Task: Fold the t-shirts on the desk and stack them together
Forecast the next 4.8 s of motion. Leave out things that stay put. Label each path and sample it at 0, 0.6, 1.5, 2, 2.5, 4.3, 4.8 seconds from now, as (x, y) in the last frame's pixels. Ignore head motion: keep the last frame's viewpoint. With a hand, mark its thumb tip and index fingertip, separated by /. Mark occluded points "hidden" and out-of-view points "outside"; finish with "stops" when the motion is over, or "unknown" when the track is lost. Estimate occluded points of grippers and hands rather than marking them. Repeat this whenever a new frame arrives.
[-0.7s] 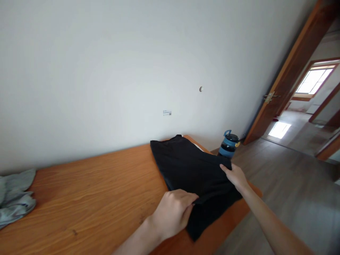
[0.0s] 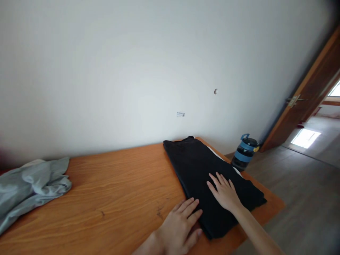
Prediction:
black t-shirt: (207, 181) (162, 177) stops
grey t-shirt: (29, 186) (29, 186) outside outside outside outside (52, 204)
left hand: (199, 234)/(204, 212) (90, 217)/(101, 208) (33, 219)/(36, 205) (59, 206)/(66, 205) (62, 214)/(74, 205) (110, 167)/(106, 183) (57, 207)/(58, 199)
right hand: (209, 183)/(210, 174) (134, 197)/(131, 197) (123, 204)/(125, 202) (122, 199)/(126, 196) (120, 205)/(123, 196) (115, 202)/(129, 176) unknown

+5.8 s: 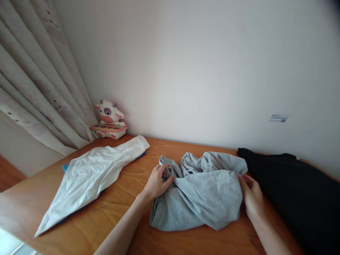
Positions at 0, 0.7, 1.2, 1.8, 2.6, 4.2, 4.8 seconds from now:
grey t-shirt: (199, 195) (203, 200) (199, 199) (196, 195) (192, 190) (187, 198) (191, 209)
left hand: (172, 176)/(170, 167) (186, 184)/(185, 184) (191, 196)/(188, 183) (163, 162)/(161, 164) (157, 160)/(151, 156) (139, 182)/(139, 172) (118, 184)/(118, 182)
right hand: (238, 175)/(238, 176) (231, 181)/(229, 174) (212, 188)/(219, 178) (245, 177)/(250, 181) (240, 180)/(243, 174) (259, 214)/(244, 200) outside

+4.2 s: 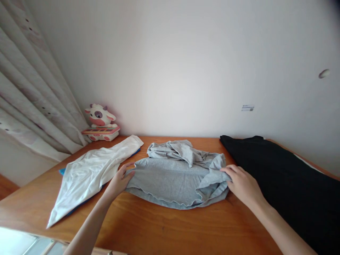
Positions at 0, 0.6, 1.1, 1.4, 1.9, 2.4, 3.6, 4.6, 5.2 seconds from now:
grey t-shirt: (178, 177) (180, 183) (183, 198) (182, 198) (185, 203) (179, 195) (183, 189) (185, 182) (186, 189)
left hand: (136, 170)/(135, 163) (118, 173)/(117, 173) (127, 194)/(129, 194) (160, 189)/(163, 175) (146, 204)/(144, 183) (166, 162)/(159, 157) (134, 153)/(127, 153) (166, 162)/(165, 157) (166, 150)/(165, 149)
right hand: (230, 179)/(220, 172) (285, 213)/(266, 204) (247, 213)/(248, 210) (215, 191)/(212, 179) (234, 207)/(230, 191) (188, 166)/(194, 157) (232, 157)/(249, 157) unknown

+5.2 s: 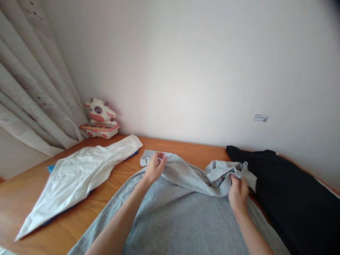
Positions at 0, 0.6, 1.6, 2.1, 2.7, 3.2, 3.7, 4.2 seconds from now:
grey t-shirt: (186, 209) (188, 208) (195, 202) (186, 212) (187, 202) (185, 209) (184, 205) (181, 199)
left hand: (166, 158)/(165, 156) (190, 157)/(188, 153) (158, 176)/(159, 167) (139, 179)/(139, 179) (166, 149)/(165, 134) (140, 196)/(145, 190) (151, 157)/(144, 151) (153, 145)/(150, 148)
right hand: (234, 174)/(231, 175) (235, 175)/(232, 180) (220, 181)/(220, 175) (223, 193)/(223, 188) (220, 164)/(222, 149) (230, 202)/(231, 190) (228, 169)/(235, 163) (211, 164)/(212, 157)

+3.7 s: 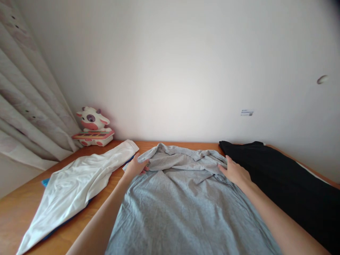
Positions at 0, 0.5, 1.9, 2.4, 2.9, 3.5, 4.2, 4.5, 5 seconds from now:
grey t-shirt: (183, 202) (180, 197) (185, 205) (187, 199) (183, 211) (181, 205) (183, 198) stops
left hand: (148, 160)/(141, 154) (149, 148)/(147, 151) (135, 188)/(139, 190) (103, 220)/(105, 219) (136, 187)/(136, 186) (161, 164)/(161, 160) (170, 165)/(169, 159) (173, 166)/(170, 159) (167, 163)/(166, 157)
right hand: (221, 163)/(227, 157) (206, 161)/(206, 153) (241, 206)/(244, 209) unknown

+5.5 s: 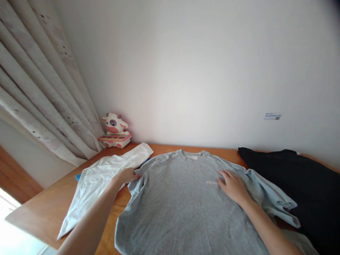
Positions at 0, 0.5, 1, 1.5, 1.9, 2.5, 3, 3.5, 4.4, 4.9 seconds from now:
grey t-shirt: (191, 205) (192, 206) (203, 206) (199, 208) (200, 207) (200, 208) (202, 208) (203, 203) stops
left hand: (140, 174)/(134, 177) (139, 171)/(137, 173) (176, 169)/(175, 166) (167, 184)/(164, 185) (168, 205)/(174, 192) (174, 187)/(172, 189) (172, 161)/(174, 161) (174, 160)/(176, 159) (174, 157)/(175, 157) (169, 169)/(168, 164)
right hand: (220, 178)/(218, 173) (208, 179)/(204, 175) (199, 182)/(198, 176) (191, 191)/(192, 184) (198, 188)/(191, 181) (201, 183)/(196, 183) (199, 191)/(194, 188) (202, 188)/(197, 187) (199, 185)/(198, 175) (198, 186)/(196, 180)

